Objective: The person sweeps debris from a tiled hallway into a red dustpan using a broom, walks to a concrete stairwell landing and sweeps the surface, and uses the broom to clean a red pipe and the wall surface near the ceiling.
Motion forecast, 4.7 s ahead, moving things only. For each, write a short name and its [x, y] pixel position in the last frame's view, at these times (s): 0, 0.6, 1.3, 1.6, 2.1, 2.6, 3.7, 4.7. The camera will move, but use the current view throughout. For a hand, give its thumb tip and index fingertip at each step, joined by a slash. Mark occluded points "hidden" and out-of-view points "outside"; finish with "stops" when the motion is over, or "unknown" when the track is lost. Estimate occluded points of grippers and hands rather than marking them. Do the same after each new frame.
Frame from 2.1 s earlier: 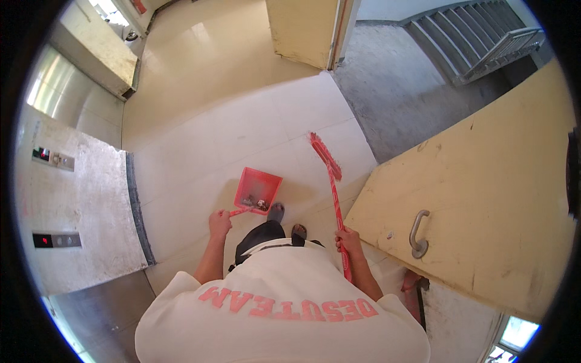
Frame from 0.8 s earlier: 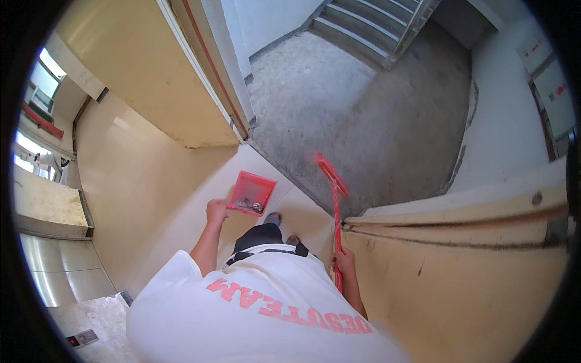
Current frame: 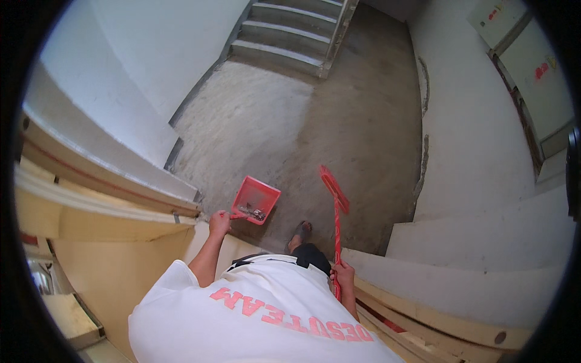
red broom: [338, 222] [370, 167] [391, 122] [392, 113] [400, 88] [404, 72] [406, 35] [395, 20]
red long-handled dustpan: [255, 201] [316, 114] [344, 50] [353, 46] [359, 53] [372, 34] hidden hidden
left hand: [226, 213]/[227, 213] [260, 146]/[261, 151] [307, 83]/[306, 87] [311, 75]/[310, 79] [298, 77]/[295, 79] [330, 74]/[327, 75] [369, 37]/[367, 38] [365, 28]/[364, 28]
right hand: [335, 265]/[334, 262] [367, 198]/[366, 198] [392, 143]/[391, 144] [392, 130]/[390, 130] [403, 101]/[402, 102] [406, 81]/[406, 82] [416, 47]/[415, 46] [405, 27]/[404, 27]

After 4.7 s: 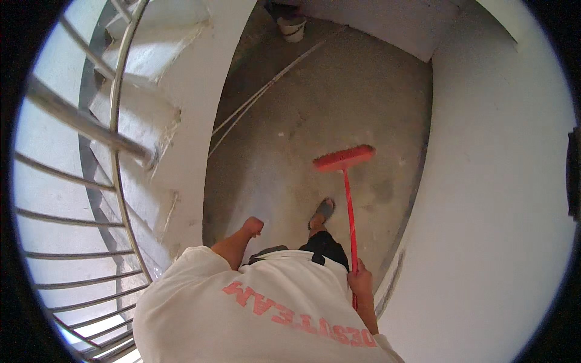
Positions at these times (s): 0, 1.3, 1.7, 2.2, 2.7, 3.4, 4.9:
red broom: [350, 209] [362, 79] [362, 70] [365, 58] [362, 59] [356, 53] [313, 11]
left hand: [261, 232]/[258, 230] [289, 108]/[287, 109] [300, 70]/[300, 71] [295, 20]/[295, 21] [298, 27]/[297, 28] [291, 20]/[289, 20] outside
right hand: [352, 273]/[359, 258] [379, 100]/[378, 99] [385, 87]/[388, 90] [386, 61]/[387, 64] [372, 37]/[373, 37] [359, 21]/[361, 22] outside

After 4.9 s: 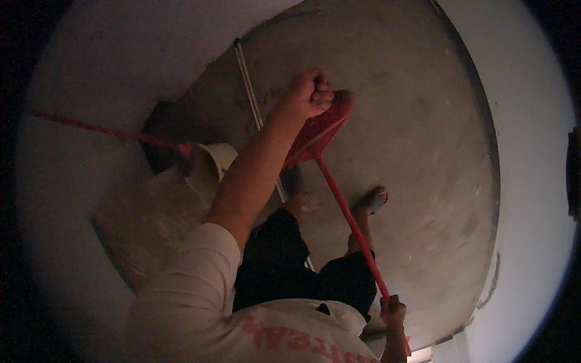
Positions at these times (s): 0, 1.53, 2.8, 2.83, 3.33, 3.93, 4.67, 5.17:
red broom: [340, 200] [304, 207] [307, 211] [307, 211] [313, 205] [407, 223] [410, 290] [415, 317]
left hand: [322, 71]/[314, 79] [287, 82]/[281, 92] [294, 84]/[296, 92] [296, 83]/[300, 91] [290, 101]/[289, 91] [307, 149]/[312, 129] [400, 184]/[401, 178] [468, 226]/[471, 209]
right hand: [384, 298]/[387, 303] [367, 311]/[374, 314] [367, 313]/[373, 316] [367, 312]/[373, 315] [363, 314]/[369, 317] [366, 316]/[361, 319] [351, 325]/[339, 326] [376, 332]/[369, 328]

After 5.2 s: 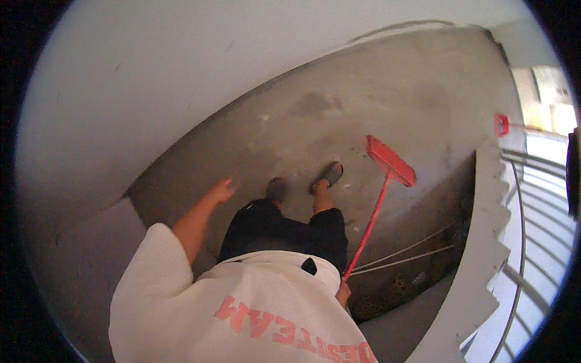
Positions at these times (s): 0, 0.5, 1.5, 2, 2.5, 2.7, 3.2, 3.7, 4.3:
red broom: [379, 204] [405, 195] [459, 138] [480, 123] [494, 127] [504, 127] [507, 140] [508, 148] [518, 145]
left hand: [235, 190]/[231, 176] [266, 164]/[263, 156] [407, 57]/[402, 56] [435, 57]/[429, 48] [467, 65]/[463, 61] [486, 69]/[482, 66] [513, 98]/[511, 95] [525, 129]/[526, 126] [525, 122]/[524, 122]
right hand: [345, 274]/[337, 279] [368, 251]/[359, 256] [441, 167]/[434, 173] [471, 151]/[468, 153] [488, 143]/[486, 146] [499, 139]/[498, 140] [503, 138]/[500, 138] [508, 136]/[506, 135] [519, 131]/[517, 130]

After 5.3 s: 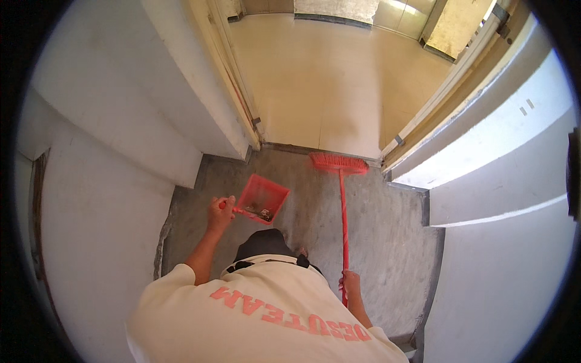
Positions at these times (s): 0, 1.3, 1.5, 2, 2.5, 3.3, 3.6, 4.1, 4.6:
red broom: [344, 209] [356, 68] [350, 54] [310, 23] [277, 19] [232, 28] [212, 26] [193, 30] [181, 33]
red long-handled dustpan: [261, 200] [286, 103] [284, 95] [278, 75] [258, 70] [228, 74] [218, 75] [200, 76] [197, 74]
left hand: [233, 198]/[232, 205] [277, 54]/[277, 61] [275, 46]/[276, 52] [263, 32]/[264, 37] [244, 32]/[246, 36] [208, 42]/[210, 45] [199, 47]/[201, 50] [186, 46]/[189, 48] [174, 51]/[177, 52]
right hand: [346, 270]/[341, 275] [380, 97]/[382, 102] [376, 74]/[378, 78] [338, 33]/[339, 38] [305, 21]/[307, 23] [258, 21]/[260, 21] [234, 16]/[237, 17] [213, 19]/[213, 20] [197, 22]/[197, 22]

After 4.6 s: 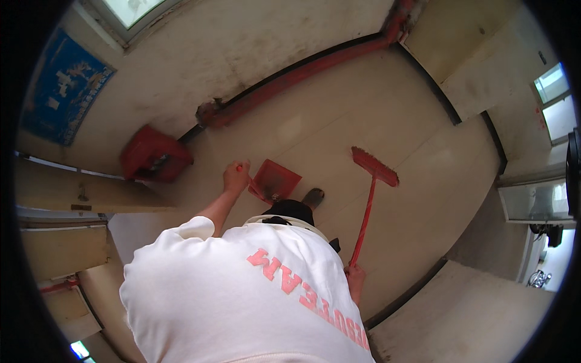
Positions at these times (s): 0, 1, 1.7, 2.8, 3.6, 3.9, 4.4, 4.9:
red broom: [369, 207] [436, 87] [423, 63] [414, 53] [402, 40] [398, 45] [395, 41] [398, 39]
red long-handled dustpan: [274, 182] [365, 83] [373, 53] [372, 48] [368, 47] [366, 42] stops
left hand: [247, 162]/[245, 168] [334, 74]/[332, 82] [356, 47]/[352, 54] [355, 47]/[352, 49] [355, 49]/[355, 51] [356, 44]/[355, 47] stops
right hand: [350, 265]/[349, 265] [439, 128]/[437, 123] [424, 78]/[424, 79] [421, 71]/[422, 73] [397, 51]/[400, 53] [391, 56]/[392, 58] [389, 52]/[390, 53] [392, 47]/[393, 50]

